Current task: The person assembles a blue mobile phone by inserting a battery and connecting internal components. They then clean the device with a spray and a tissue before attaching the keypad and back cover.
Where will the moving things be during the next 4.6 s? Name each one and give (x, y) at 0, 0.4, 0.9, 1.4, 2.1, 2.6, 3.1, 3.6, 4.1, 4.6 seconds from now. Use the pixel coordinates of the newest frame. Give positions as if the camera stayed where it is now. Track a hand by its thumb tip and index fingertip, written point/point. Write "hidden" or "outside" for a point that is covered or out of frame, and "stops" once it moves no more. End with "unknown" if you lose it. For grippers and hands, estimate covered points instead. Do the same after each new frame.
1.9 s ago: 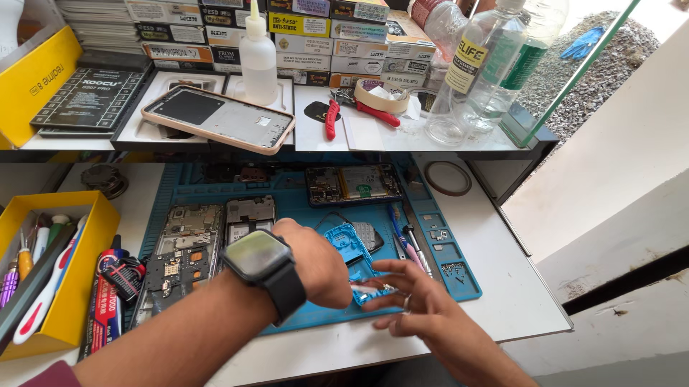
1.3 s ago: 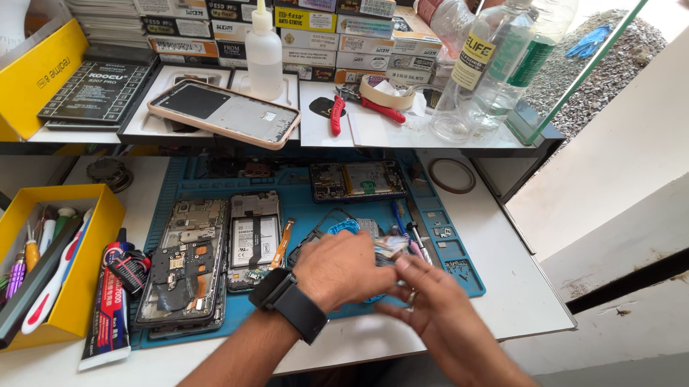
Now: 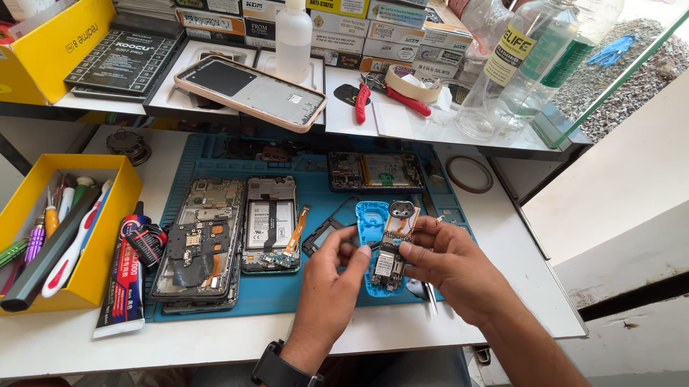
blue phone housing: (375, 245) (371, 251) (373, 255) (380, 256) (378, 262) (391, 250) (383, 252) (364, 243) (356, 242) (391, 245)
phone circuit board with attached screen and speaker: (394, 249) (387, 263) (382, 269) (402, 257) (405, 263) (398, 240) (380, 265) (365, 256) (362, 254) (379, 261)
left hand: (368, 247)/(364, 232) (348, 240)/(381, 238) (350, 241)/(386, 239) (366, 245)/(390, 243) (354, 241)/(368, 229) (379, 246)/(353, 216) (356, 233)/(348, 212) (327, 223)/(351, 202) (315, 217)/(352, 199) (359, 237)/(359, 194)
right hand: (403, 244)/(395, 227) (397, 264)/(387, 244) (395, 268)/(388, 255) (417, 257)/(407, 242) (421, 255)/(412, 246) (414, 256)/(415, 225) (401, 272)/(397, 256) (390, 308)/(380, 287) (417, 284)/(403, 272) (384, 307)/(386, 279)

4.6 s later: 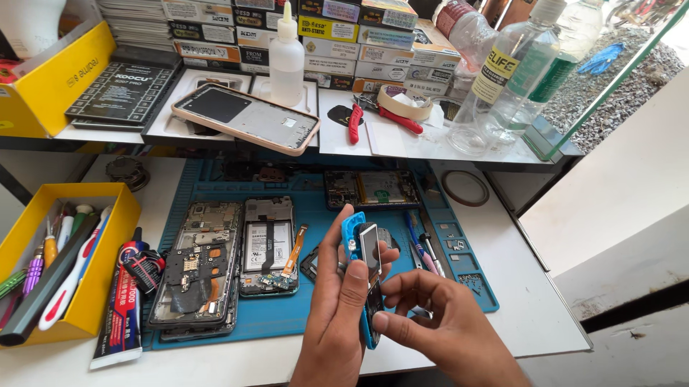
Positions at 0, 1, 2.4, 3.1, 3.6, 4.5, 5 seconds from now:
blue phone housing: (360, 277) (358, 275) (344, 266) (359, 276) (371, 285) (374, 280) (364, 284)
phone circuit board with attached screen and speaker: (372, 277) (368, 274) (355, 269) (370, 284) (380, 296) (378, 293) (366, 293)
left hand: (350, 255)/(350, 211) (325, 242)/(350, 215) (308, 234)/(354, 223) (334, 251)/(361, 227) (349, 262)/(366, 220) (381, 304)/(372, 258) (370, 298)/(353, 262)
right hand: (380, 323)/(382, 294) (398, 306)/(393, 295) (384, 320)/(385, 286) (384, 317)/(394, 307) (377, 321)/(399, 310) (386, 321)/(392, 312) (388, 323)/(387, 310)

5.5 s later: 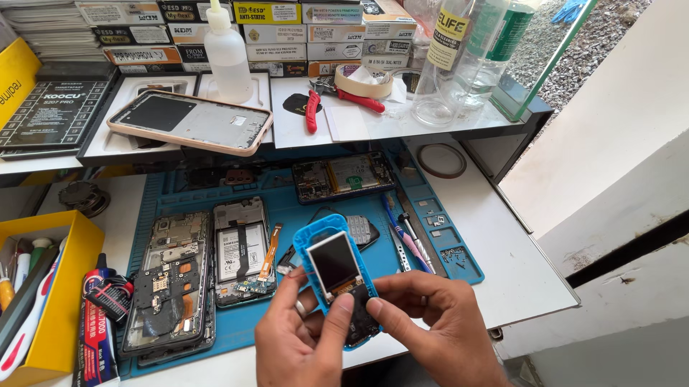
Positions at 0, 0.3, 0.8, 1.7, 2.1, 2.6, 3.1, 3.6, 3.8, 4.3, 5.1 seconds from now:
blue phone housing: (337, 279) (340, 280) (339, 280) (347, 280) (356, 280) (355, 288) (344, 277) (368, 311) (369, 311) (377, 313) (382, 315)
phone circuit board with attached screen and speaker: (343, 286) (348, 286) (346, 287) (357, 290) (365, 293) (359, 296) (348, 297) (372, 331) (374, 331) (380, 333) (384, 337)
left hand: (344, 295)/(320, 257) (346, 297)/(321, 258) (346, 299)/(322, 255) (351, 303)/(330, 258) (354, 309)/(343, 258) (357, 303)/(342, 261) (345, 298)/(325, 252) (366, 331)/(344, 278) (365, 336)/(345, 281) (373, 336)/(352, 285) (374, 344)/(358, 288)
right hand: (378, 306)/(371, 287) (384, 296)/(377, 279) (383, 301)/(385, 287) (388, 303)/(384, 296) (382, 307)/(386, 300) (381, 299)/(381, 239) (367, 348)/(367, 333) (379, 306)/(376, 273) (375, 305)/(375, 276) (390, 294)/(383, 276) (382, 290)/(386, 245)

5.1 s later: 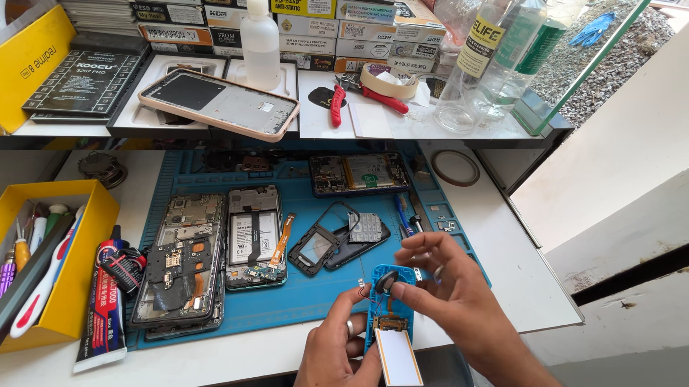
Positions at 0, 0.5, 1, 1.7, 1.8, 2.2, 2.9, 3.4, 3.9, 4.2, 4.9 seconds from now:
phone circuit board with attached screen and speaker: (393, 333) (398, 333) (400, 335) (407, 338) (408, 338) (400, 333) (398, 331) (400, 332) (400, 333) (401, 333) (408, 337)
left hand: (381, 339)/(368, 283) (381, 340)/(369, 282) (389, 340)/(372, 285) (394, 345)/(377, 286) (391, 347)/(379, 290) (387, 340)/(372, 286) (383, 341)/(366, 283) (387, 337)/(369, 285) (388, 338)/(371, 283) (386, 342)/(364, 282) (394, 342)/(412, 311)
right hand: (396, 286)/(402, 243) (397, 286)/(400, 262) (401, 289)/(405, 258) (402, 296)/(405, 265) (405, 292)/(405, 264) (387, 295)/(378, 271) (403, 289)/(403, 279) (408, 282)/(403, 278) (404, 280)/(393, 271) (405, 286)/(399, 274) (409, 283)/(400, 277)

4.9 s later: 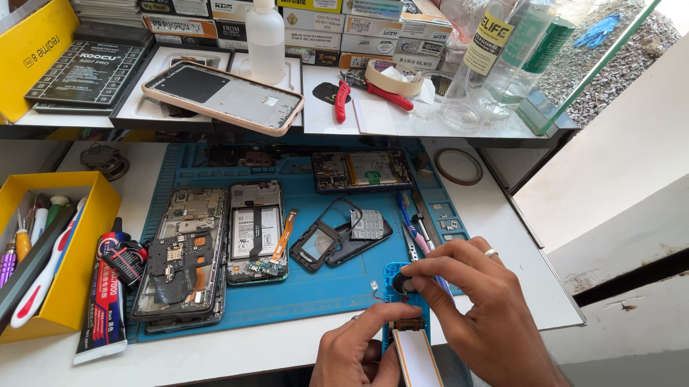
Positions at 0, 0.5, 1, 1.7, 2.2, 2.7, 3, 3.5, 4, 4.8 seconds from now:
blue phone housing: (406, 307) (407, 306) (403, 305) (393, 305) (392, 306) (388, 308) (389, 308) (391, 307) (393, 309) (405, 313)
left hand: (396, 340)/(415, 309) (395, 342)/(410, 302) (390, 341)/(402, 295) (388, 336)/(391, 302) (386, 342)/(391, 304) (381, 342)/(389, 302) (382, 342)/(388, 310) (386, 340)/(387, 303) (384, 340)/(385, 307) (385, 346)/(392, 309)
right hand: (413, 281)/(404, 275) (416, 281)/(415, 254) (419, 286)/(420, 258) (408, 307)/(404, 274) (406, 304)/(407, 273) (402, 311)/(395, 278) (401, 310)/(393, 281) (404, 307)/(397, 285) (403, 306)/(398, 289) (409, 295)/(406, 278)

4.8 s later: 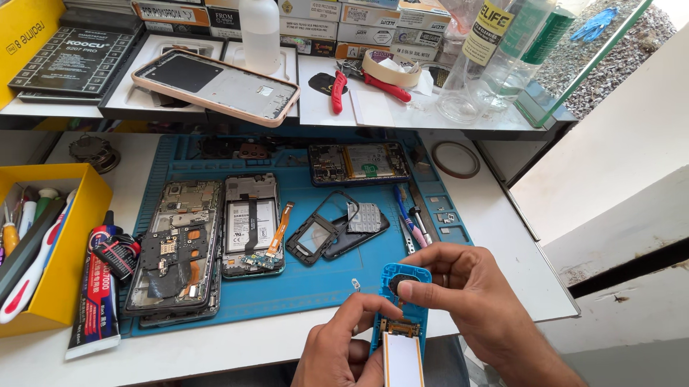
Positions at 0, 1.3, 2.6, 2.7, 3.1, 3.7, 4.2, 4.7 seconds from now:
blue phone housing: (402, 307) (415, 313) (415, 317) (416, 318) (424, 316) (439, 323) stops
phone circuit board with attached screen and speaker: (401, 338) (412, 346) (409, 349) (411, 350) (420, 351) (427, 370) stops
left hand: (382, 340)/(388, 304) (396, 345)/(402, 324) (390, 350)/(404, 326) (390, 355)/(405, 331) (402, 350)/(406, 321) (413, 360)/(419, 346) (406, 359)/(421, 348) (418, 358)/(418, 350)
right hand: (406, 289)/(403, 273) (421, 302)/(408, 281) (416, 312)/(408, 291) (417, 311)/(412, 296) (417, 309)/(414, 283) (442, 328)/(441, 298) (439, 331)/(432, 300) (440, 329)/(433, 303)

